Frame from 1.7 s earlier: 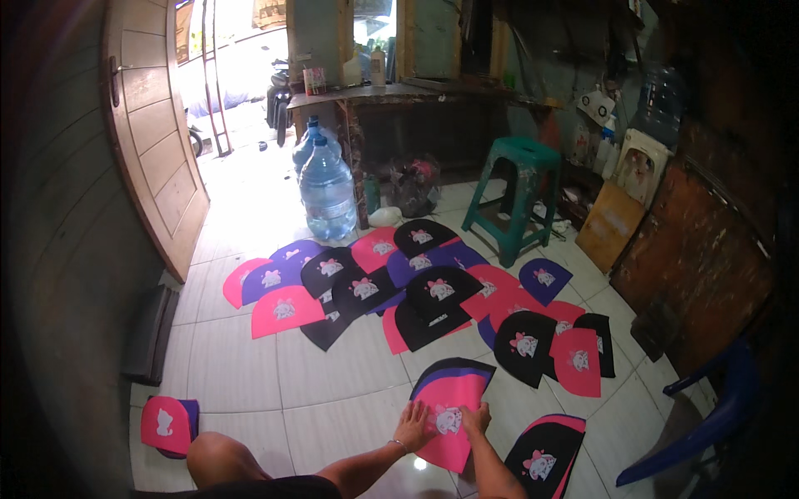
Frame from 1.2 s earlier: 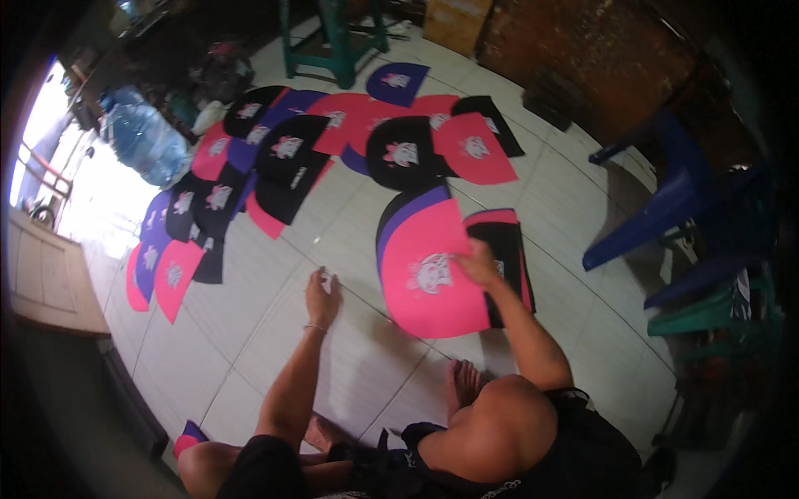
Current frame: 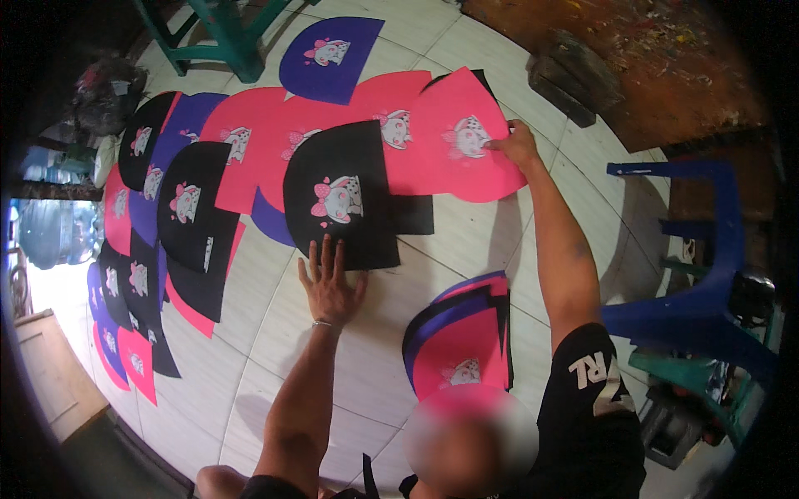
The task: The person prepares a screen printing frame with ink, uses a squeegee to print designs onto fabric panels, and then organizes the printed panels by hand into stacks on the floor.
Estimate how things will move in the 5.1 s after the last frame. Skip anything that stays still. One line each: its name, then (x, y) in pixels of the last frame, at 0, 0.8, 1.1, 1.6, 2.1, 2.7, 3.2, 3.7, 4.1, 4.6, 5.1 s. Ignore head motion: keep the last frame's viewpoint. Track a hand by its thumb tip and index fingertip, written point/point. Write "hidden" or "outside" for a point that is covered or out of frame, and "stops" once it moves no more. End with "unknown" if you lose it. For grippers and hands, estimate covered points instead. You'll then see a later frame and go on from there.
pink printed fabric panel: (464, 137) (393, 136) (384, 135) (410, 106) (350, 185) (341, 194) (399, 163) (389, 163) (466, 323) (465, 352) (465, 352)
black printed fabric panel: (340, 197) (340, 197) (340, 197) (340, 197) (315, 196) (287, 195) (346, 169) (331, 183) (386, 332) (406, 363) hidden
pink printed fabric panel: (290, 143) (290, 143) (290, 143) (290, 143) (290, 143) (290, 143) (290, 143) (290, 143) (290, 143) (290, 143) (296, 161)
right hand: (480, 143)/(497, 132) (416, 135)/(428, 123) (407, 141)/(440, 127) (436, 107)/(446, 97) (384, 186)/(395, 167) (367, 194)/(393, 170) (423, 166)/(436, 160) (412, 166)/(418, 162) (491, 336)/(491, 307) (455, 287)/(465, 266) (324, 183)/(356, 179)

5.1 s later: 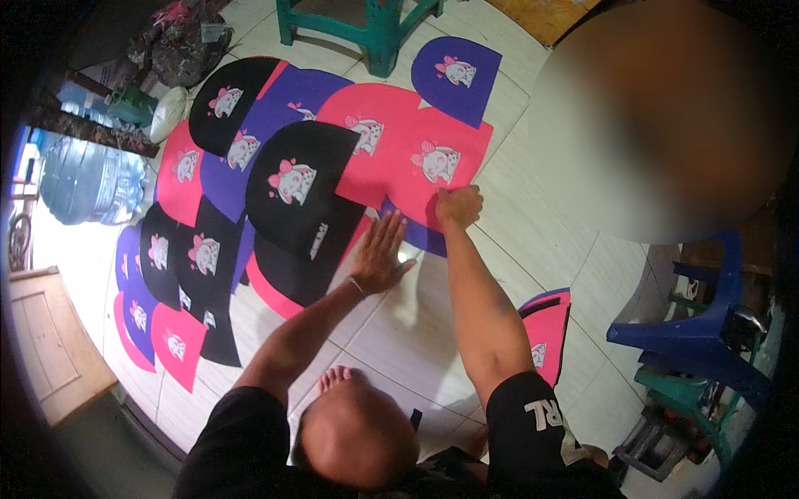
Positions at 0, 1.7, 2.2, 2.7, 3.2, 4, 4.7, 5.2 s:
pink printed fabric panel: (434, 165) (425, 280) (421, 286) (404, 291) hidden hidden hidden hidden
black printed fabric panel: (296, 181) (302, 179) (313, 224) (347, 272) (440, 246) (395, 229) hidden hidden
purple printed fabric panel: (293, 106) (293, 106) (293, 106) (293, 106) (293, 106) (282, 146) (378, 240) (379, 259)
purple printed fabric panel: (240, 152) (240, 152) (240, 152) (240, 152) (240, 152) (240, 152) (240, 152) (253, 171)
left hand: (417, 262)/(407, 219) (323, 236)/(315, 204) (335, 275)/(324, 251) (371, 312)/(366, 307) (350, 195)/(345, 167) (323, 166)/(312, 143) (358, 252)/(350, 231) (280, 190)/(271, 175)
right hand: (447, 190)/(476, 194) (444, 294)/(447, 283) (439, 299)/(442, 288) (411, 304)/(407, 296) (454, 269)/(459, 253) (416, 250)/(418, 235) (398, 250)/(406, 235) (405, 272)/(412, 257)

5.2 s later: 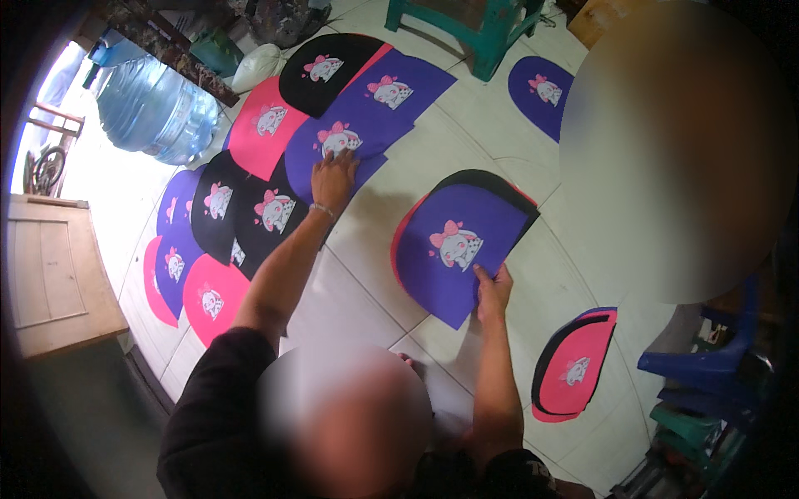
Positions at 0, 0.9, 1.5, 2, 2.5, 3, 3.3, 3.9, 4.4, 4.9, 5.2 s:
purple printed fabric panel: (458, 247) (449, 289) hidden hidden hidden hidden hidden hidden hidden hidden hidden
purple printed fabric panel: (340, 142) (410, 209) (452, 250) (436, 264) (425, 214) hidden hidden hidden hidden hidden hidden
black printed fabric panel: (273, 210) (336, 260) (388, 299) (309, 291) (433, 273) (450, 235) (468, 205) hidden hidden hidden hidden
purple printed fabric panel: (399, 91) (399, 91) (399, 91) (399, 91) (399, 91) (403, 94) (457, 136) (535, 224) (546, 245) hidden hidden
purple printed fabric panel: (543, 92) (543, 92) (543, 92) (543, 92) (543, 92) (543, 92) (543, 92) (547, 91) (544, 176) (447, 247) (412, 263)
black printed fabric panel: (263, 299) (263, 299) (263, 299) (263, 299) (263, 299) (263, 299) (263, 299) (263, 299) (263, 299) (263, 299) (244, 268)
left hand: (361, 167)/(352, 152) (419, 229)/(412, 219) (365, 282)/(342, 261) (280, 299)/(277, 279) (408, 270)/(401, 255) (396, 144)/(397, 127) (420, 210)/(428, 190) (541, 131)/(544, 113) (490, 234)/(510, 220) (330, 273)/(312, 250) (285, 268)/(268, 249)
right hand: (475, 266)/(483, 253) (453, 281)/(459, 267) (452, 274)/(456, 263) (449, 282)/(454, 265) (480, 269)/(463, 271) (469, 256)/(473, 242) (484, 211)/(475, 209) (516, 261)/(530, 249) (538, 254)/(530, 246) (467, 267)/(479, 240) (434, 282)/(445, 254)

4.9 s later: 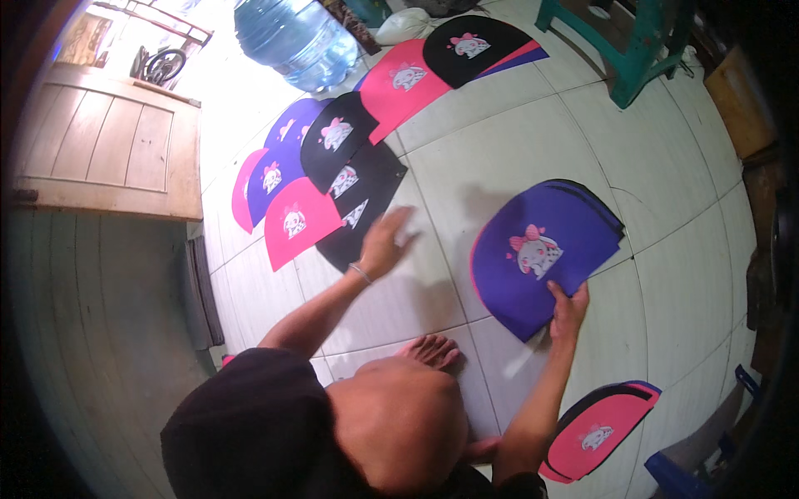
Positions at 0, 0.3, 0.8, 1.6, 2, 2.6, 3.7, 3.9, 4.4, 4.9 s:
purple printed fabric panel: (539, 254) (501, 256) (494, 257) (535, 240) (540, 254) hidden hidden hidden hidden hidden
black printed fabric panel: (360, 197) (362, 188) (364, 186) (462, 239) (468, 251) (478, 262) hidden hidden hidden hidden
pink printed fabric panel: (296, 222) (296, 222) (296, 222) (296, 222) (296, 222) (296, 222) (497, 245) (507, 228) (531, 210) (522, 244)
bunch of black, pink and purple panels: (472, 47) (472, 47) (472, 47) (472, 47) (472, 47) (472, 47) (472, 47) (472, 47) (477, 45) (531, 173)
left hand: (419, 236)/(411, 208) (378, 217)/(369, 193) (391, 206)/(385, 195) (461, 271)/(468, 241) (466, 291)/(475, 258) (411, 260)/(406, 233) (498, 210)/(499, 215) (466, 105)/(461, 96) (482, 69)/(479, 65) (509, 209)/(513, 205)
right hand: (549, 283)/(570, 262) (514, 284)/(533, 262) (508, 284)/(530, 267) (496, 277)/(506, 269) (494, 285)/(504, 275) (496, 285)/(515, 267) (496, 277)/(510, 264) (513, 260)/(522, 254) (536, 241)/(549, 235) (553, 245)/(552, 232)

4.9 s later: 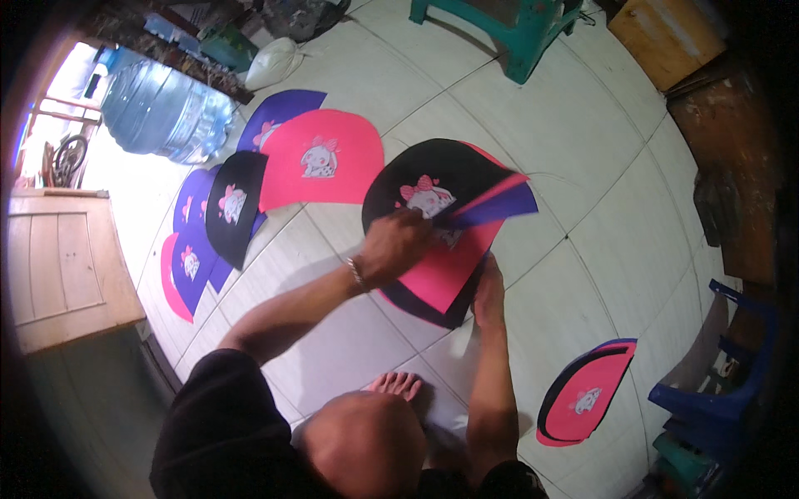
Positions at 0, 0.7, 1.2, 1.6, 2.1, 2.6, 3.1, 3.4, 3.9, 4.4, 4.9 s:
bunch of black, pink and purple panels: (433, 200) (432, 238) (438, 245) (454, 293) (448, 294) hidden hidden hidden hidden hidden hidden
pink printed fabric panel: (321, 160) (321, 160) (317, 166) (303, 158) (328, 179) (436, 283) (445, 281) (443, 282) (426, 216) (411, 193) hidden
black printed fabric panel: (233, 205) (233, 205) (233, 205) (233, 205) (233, 205) (233, 205) (242, 226) (266, 255) (428, 299) (427, 269) (473, 253)
purple printed fabric panel: (277, 115) (277, 115) (277, 115) (277, 115) (277, 115) (277, 115) (277, 115) (277, 115) (277, 115) (278, 138) (401, 263)
left hand: (423, 238)/(426, 232) (435, 282)/(429, 243) (331, 207)/(327, 184) (315, 193)/(309, 176) (343, 207)/(340, 206) (456, 305)/(457, 299) (272, 249)/(270, 233) (294, 243)/(296, 238) (474, 273)/(475, 262) (291, 171)/(288, 161) (430, 293)/(429, 283)
right hand: (480, 257)/(476, 241) (465, 228)/(501, 224) (463, 270)/(481, 251) (476, 319)/(486, 301) (465, 320)/(483, 296) (465, 297)/(466, 291) (476, 298)/(476, 289) (471, 298)/(477, 287) (453, 312)/(470, 289) (447, 291)/(459, 278) (452, 273)/(444, 271)

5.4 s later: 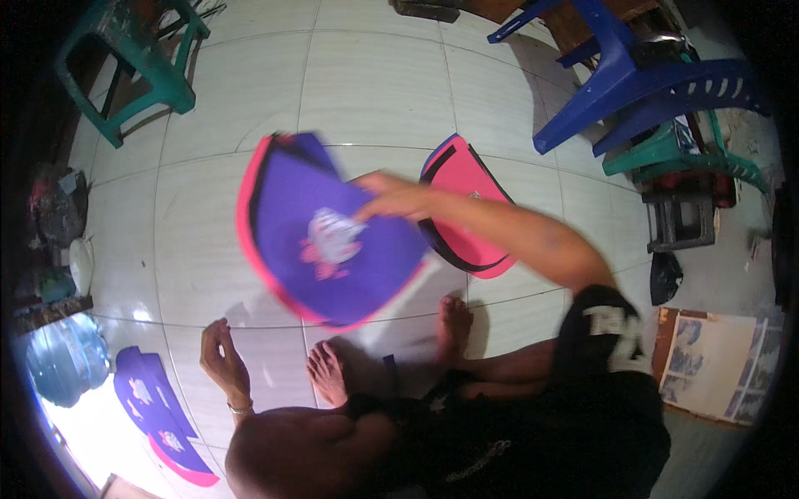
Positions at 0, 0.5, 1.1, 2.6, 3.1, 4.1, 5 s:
purple printed fabric panel: (332, 237) (463, 211) (479, 225) stops
purple printed fabric panel: (144, 389) (144, 389) (144, 389) (221, 348) (221, 381) hidden hidden
purple printed fabric panel: (171, 440) (171, 440) (171, 440) (171, 440) (173, 445) (200, 387) hidden
purple printed fabric panel: (132, 405) (132, 405) (132, 405) (132, 405) (132, 405) (142, 400) (214, 394)
left hand: (222, 327)/(225, 322) (244, 355)/(246, 349) (198, 423)/(188, 420) (267, 367)/(242, 355) (196, 427)/(187, 428) (165, 405)/(160, 404) (200, 450)/(196, 452)
right hand: (358, 224)/(337, 208) (486, 209)/(476, 200) (424, 170)/(416, 159) (246, 332)/(246, 317) (244, 357)/(242, 352) (229, 363)/(232, 358) (232, 363)/(239, 364)

